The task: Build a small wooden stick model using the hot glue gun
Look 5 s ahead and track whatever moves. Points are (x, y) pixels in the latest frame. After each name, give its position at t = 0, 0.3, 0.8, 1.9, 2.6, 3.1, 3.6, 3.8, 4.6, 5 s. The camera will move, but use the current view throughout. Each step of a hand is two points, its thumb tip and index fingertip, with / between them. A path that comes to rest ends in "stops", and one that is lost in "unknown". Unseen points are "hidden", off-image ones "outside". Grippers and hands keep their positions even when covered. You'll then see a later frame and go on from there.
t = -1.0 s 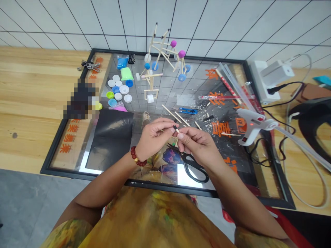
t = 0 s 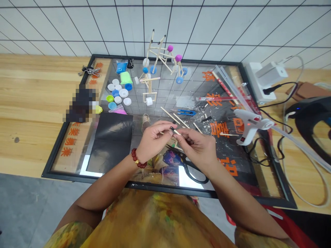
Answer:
short wooden stick: (177, 132) (176, 130) (185, 139) (181, 130) (207, 149) (167, 171) (165, 176) stops
small black paper strip: (172, 129) (173, 128) hidden hidden (159, 141) (163, 130) (164, 123) (172, 131) (174, 135) (170, 126)
left hand: (174, 131)/(179, 129) (172, 129)/(178, 126) (175, 128)/(175, 131) (174, 132)/(175, 136) (160, 139)/(156, 135) (165, 130)/(162, 128) (170, 129)/(160, 109) (176, 136)/(168, 112) (177, 140)/(177, 122) (171, 130)/(168, 122)
right hand: (177, 137)/(173, 133) (176, 135)/(172, 133) (189, 131)/(186, 132) (183, 127)/(183, 124) (210, 137)/(209, 128) (168, 166)/(170, 160) (167, 160)/(164, 159) (181, 136)/(178, 132) (176, 141)/(176, 142) (170, 159)/(170, 156)

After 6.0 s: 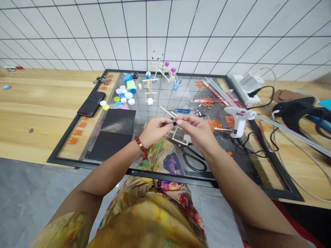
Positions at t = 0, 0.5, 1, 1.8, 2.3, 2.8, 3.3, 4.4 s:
short wooden stick: hidden hidden (166, 151) (170, 163) (170, 163) (170, 163) (170, 163) (173, 110)
small black paper strip: (174, 123) (172, 121) (168, 119) (174, 123) (167, 119) (167, 121) hidden hidden
white hot glue gun: (239, 117) (239, 117) (239, 117) (239, 117) (239, 117) (238, 116) (238, 115) (252, 113)
left hand: (174, 125)/(175, 127) (172, 123)/(172, 126) (169, 118)/(168, 119) (174, 121)/(174, 124) (166, 116)/(164, 116) (165, 122)/(166, 121) (177, 152)/(172, 151) (171, 109)/(169, 109)
right hand: (176, 121)/(176, 120) (178, 123)/(181, 127) (166, 153)/(163, 155) (176, 122)/(176, 125) (205, 121)/(206, 124) unknown

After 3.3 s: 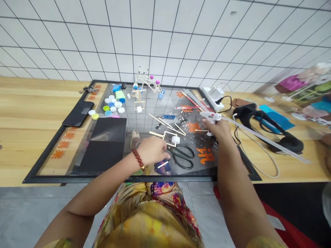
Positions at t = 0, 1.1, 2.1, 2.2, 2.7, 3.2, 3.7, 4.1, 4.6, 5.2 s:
short wooden stick: (163, 165) (162, 116) (152, 114) (153, 114) (152, 114) (153, 114) stops
white hot glue gun: (211, 118) (221, 115) (179, 123) (179, 124) (179, 124) (179, 123) (180, 124) (181, 123) (179, 124) (183, 122)
left hand: (168, 154)/(164, 154) (160, 116)/(158, 115) (154, 115)/(148, 115) (154, 115)/(147, 114) (155, 115)/(148, 113) (154, 115)/(148, 114) stops
right hand: (203, 121)/(207, 124) (211, 120)/(206, 117) (174, 130)/(176, 131) (174, 130)/(177, 131) (174, 129)/(177, 131) (174, 129)/(178, 131) stops

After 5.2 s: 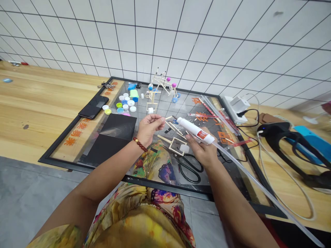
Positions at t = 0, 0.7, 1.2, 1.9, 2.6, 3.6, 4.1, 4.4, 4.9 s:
short wooden stick: (167, 118) (167, 118) (164, 119) (163, 119) (165, 117) (164, 117) (164, 117) (164, 117) (176, 124)
white hot glue gun: (196, 132) (198, 130) (191, 133) (191, 133) (191, 132) (237, 125) (232, 129) (229, 131) (228, 133)
left hand: (167, 118)/(160, 119) (167, 119)/(159, 118) (166, 119)/(158, 116) (167, 120)/(158, 115) (165, 118)/(157, 115) (162, 117)/(157, 118) (162, 118)/(158, 118) (162, 118)/(158, 118) (172, 123)/(168, 123)
right hand: (186, 135)/(191, 139) (187, 135)/(192, 139) (185, 136)/(190, 139) (185, 136)/(189, 138) (185, 136)/(189, 137) (225, 128)/(228, 129) unknown

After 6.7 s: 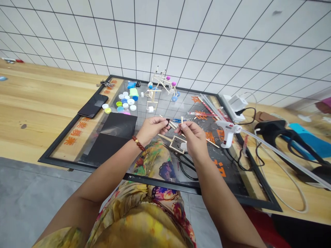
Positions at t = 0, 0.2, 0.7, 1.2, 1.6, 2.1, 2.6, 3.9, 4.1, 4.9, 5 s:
short wooden stick: (182, 123) (181, 122) (174, 127) (174, 127) (175, 127) (175, 127) (175, 127) (175, 128) (175, 127) (180, 126) (181, 127)
small black paper strip: (168, 121) (168, 122) (170, 124) (171, 125) (170, 127) (170, 127) (171, 124) (173, 124) stops
left hand: (171, 122)/(170, 123) (170, 122)/(169, 122) (171, 125)/(172, 125) (172, 126)/(172, 125) (166, 129)/(172, 125) (174, 129)/(172, 126) (175, 128)/(172, 125) (176, 129)/(172, 126) (175, 129)/(171, 126) (177, 129)/(174, 125) (178, 129)/(175, 125)

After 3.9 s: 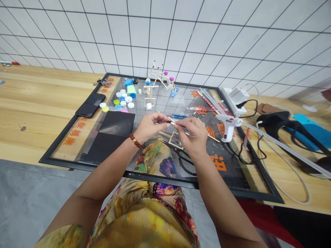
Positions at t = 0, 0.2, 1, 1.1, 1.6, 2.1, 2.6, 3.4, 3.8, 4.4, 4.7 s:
left hand: (174, 125)/(169, 122) (173, 125)/(169, 122) (174, 125)/(172, 121) (176, 125)/(173, 121) (172, 127)/(173, 122) (176, 124)/(174, 121) (175, 123)/(172, 122) (172, 123)/(170, 123) (172, 124)/(171, 122) (173, 120)/(171, 122) (168, 117)/(166, 120)
right hand: (176, 125)/(174, 125) (176, 125)/(174, 126) (179, 124)/(179, 124) (178, 124)/(178, 124) (175, 126)/(174, 126) (174, 126)/(174, 126) (174, 127)/(174, 126) (173, 128)/(173, 127) (174, 128)/(174, 127) (177, 127)/(173, 127) (168, 130)/(176, 115)

